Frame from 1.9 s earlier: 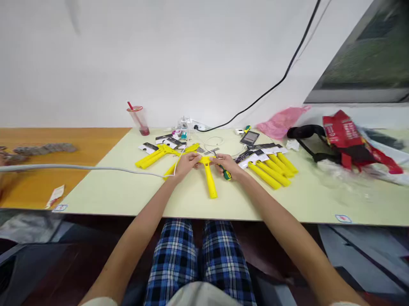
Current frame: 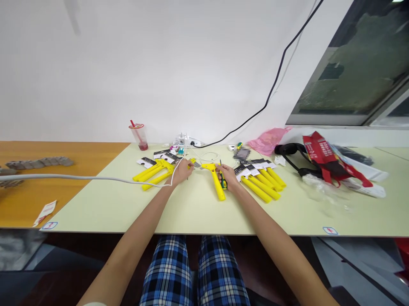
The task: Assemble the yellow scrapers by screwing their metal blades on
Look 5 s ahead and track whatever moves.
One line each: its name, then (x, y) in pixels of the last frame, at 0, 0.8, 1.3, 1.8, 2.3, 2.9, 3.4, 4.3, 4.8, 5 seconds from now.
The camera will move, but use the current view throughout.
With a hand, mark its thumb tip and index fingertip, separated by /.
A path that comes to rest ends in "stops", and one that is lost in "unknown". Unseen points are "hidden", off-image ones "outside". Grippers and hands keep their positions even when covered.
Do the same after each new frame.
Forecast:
yellow scraper: (217, 181) (215, 183) (214, 184) (213, 185) (213, 187) (213, 180) (213, 182) (202, 176) (180, 165) (174, 164)
green-handled screwdriver: (222, 178) (220, 180) (220, 181) (218, 183) (218, 183) (221, 179) (221, 180) (216, 180) (212, 173) (204, 174)
left hand: (192, 168)/(194, 168) (195, 172)/(194, 171) (195, 168)/(193, 170) (202, 161)/(200, 165) (211, 169)/(208, 170) (194, 158)/(196, 158) (214, 178)/(212, 166) (209, 179)/(207, 160) (184, 166)/(183, 150) (177, 166)/(178, 150)
right hand: (214, 162)/(218, 169) (210, 165)/(213, 170) (208, 166)/(212, 172) (206, 172)/(210, 175) (205, 173)/(210, 176) (211, 166)/(215, 169) (212, 165)/(216, 168) (205, 171)/(204, 165) (206, 174)/(205, 168) (200, 177)/(198, 174)

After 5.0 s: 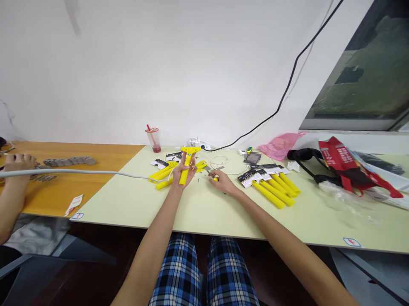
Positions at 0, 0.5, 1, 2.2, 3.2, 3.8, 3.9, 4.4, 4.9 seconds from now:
yellow scraper: (187, 166) (185, 165) (190, 169) (201, 180) (200, 180) (192, 170) (186, 167) stops
green-handled screwdriver: (214, 177) (212, 184) (217, 182) (222, 179) (223, 179) (226, 176) (223, 179) (207, 178) (209, 179)
left hand: (190, 168)/(191, 152) (189, 168)/(191, 153) (192, 173)/(194, 154) (205, 182)/(210, 168) (205, 183)/(210, 168) (195, 171)/(196, 155) (189, 168)/(188, 152) stops
right hand: (210, 179)/(209, 177) (199, 180)/(202, 180) (202, 170)/(209, 174) (210, 166)/(211, 167) (208, 168)/(213, 168) (216, 158)/(219, 162) (211, 165)/(214, 166) (198, 179)/(198, 179) (200, 178)/(200, 179)

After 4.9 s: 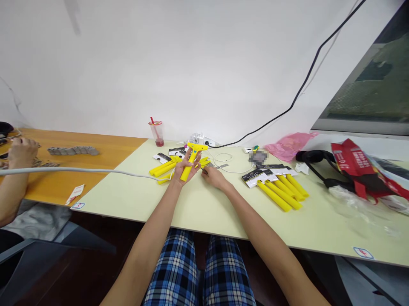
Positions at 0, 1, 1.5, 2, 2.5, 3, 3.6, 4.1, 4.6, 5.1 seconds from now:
yellow scraper: (190, 163) (207, 171) (206, 171) (206, 171) (207, 174) (208, 178) (209, 179) (209, 178) (205, 173) (198, 173)
green-handled screwdriver: (212, 176) (223, 177) (224, 178) (224, 179) (225, 177) (226, 178) (228, 179) (229, 179) (233, 176) (238, 171)
left hand: (193, 165)/(193, 146) (208, 179)/(217, 162) (203, 178)/(216, 163) (205, 179)/(217, 163) (213, 179)/(216, 158) (214, 179)/(215, 165) (214, 180)/(218, 168) (214, 179)/(217, 164) (210, 175)/(211, 158) (207, 162)/(202, 158)
right hand: (203, 175)/(203, 176) (214, 162)/(216, 163) (213, 166)/(217, 166) (213, 164)/(215, 166) (214, 160)/(218, 161) (213, 165)/(216, 163) (215, 169)/(217, 168) (217, 168)/(217, 167) (223, 160)/(222, 163) (222, 168)/(222, 165)

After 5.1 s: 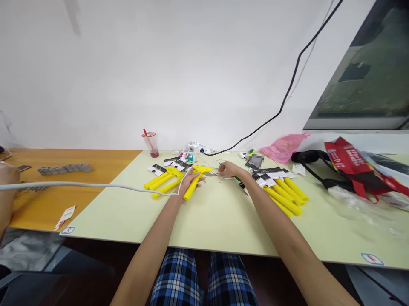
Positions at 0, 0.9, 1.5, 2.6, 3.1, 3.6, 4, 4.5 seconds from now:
green-handled screwdriver: (235, 178) (237, 166) (230, 166) (228, 170) (227, 172) (226, 171) (220, 167) (218, 172)
metal scraper blade: (215, 174) (224, 166) (206, 159) (206, 165) (203, 166) (201, 165) (197, 161) (196, 160)
left hand: (202, 172)/(198, 167) (199, 169)/(202, 163) (199, 169)/(200, 170) (200, 170)/(201, 174) (200, 169)/(202, 171) (197, 166)/(197, 162) (189, 162)/(189, 159) (189, 162)/(187, 163)
right hand: (219, 176)/(219, 172) (228, 172)/(228, 170) (207, 168)/(209, 169) (207, 174)/(208, 172) (201, 174)/(210, 176) (199, 170)/(204, 174) (197, 170)/(195, 167) (195, 162)/(197, 165)

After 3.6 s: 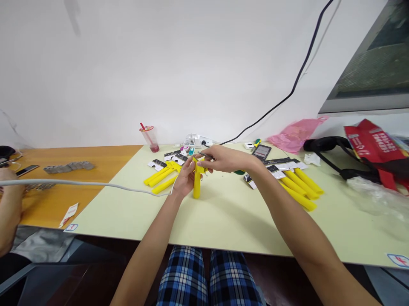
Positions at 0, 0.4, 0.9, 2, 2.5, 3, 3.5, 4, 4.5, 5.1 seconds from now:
yellow scraper: (197, 178) (193, 175) (189, 178) (196, 180) (195, 180) (196, 181) (194, 181) (194, 182) (193, 181) (187, 175)
green-handled screwdriver: (227, 166) (221, 161) (220, 166) (230, 161) (231, 160) (232, 160) (231, 162) (234, 162) (231, 161) (225, 166)
metal scraper blade: (197, 160) (193, 156) (193, 154) (200, 157) (201, 157) (202, 159) (202, 159) (203, 159) (202, 159) (190, 153)
left hand: (196, 161)/(197, 156) (188, 156)/(188, 153) (188, 156)/(186, 158) (194, 160)/(188, 159) (195, 161)/(191, 160) (198, 162)/(193, 156) (199, 162)/(196, 157) (198, 161)/(194, 158) (197, 161)/(193, 157) (184, 157)/(180, 157)
right hand: (197, 166)/(202, 170) (195, 165)/(193, 162) (194, 156)/(197, 159) (208, 162)/(206, 158) (209, 159)/(210, 161) (213, 158)/(216, 160) (211, 160)/(215, 163) (213, 161)/(215, 162) (206, 159)/(208, 162) (203, 159)/(207, 161)

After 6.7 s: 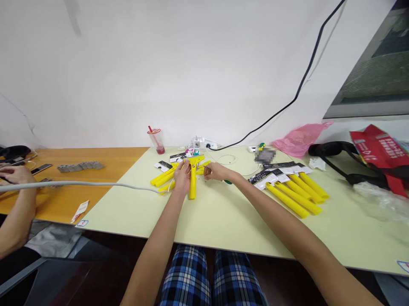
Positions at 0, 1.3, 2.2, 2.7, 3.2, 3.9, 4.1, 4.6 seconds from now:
yellow scraper: (192, 178) (205, 188) (205, 191) stops
green-handled screwdriver: (222, 178) (242, 185) (241, 188) (240, 191) stops
metal scraper blade: (196, 156) (216, 171) stops
left hand: (190, 159)/(186, 160) (210, 170)/(207, 171) (213, 172)/(210, 171) stops
right hand: (207, 178)/(205, 177) (224, 170)/(226, 171) (218, 176)/(222, 178) (217, 178)/(224, 179) stops

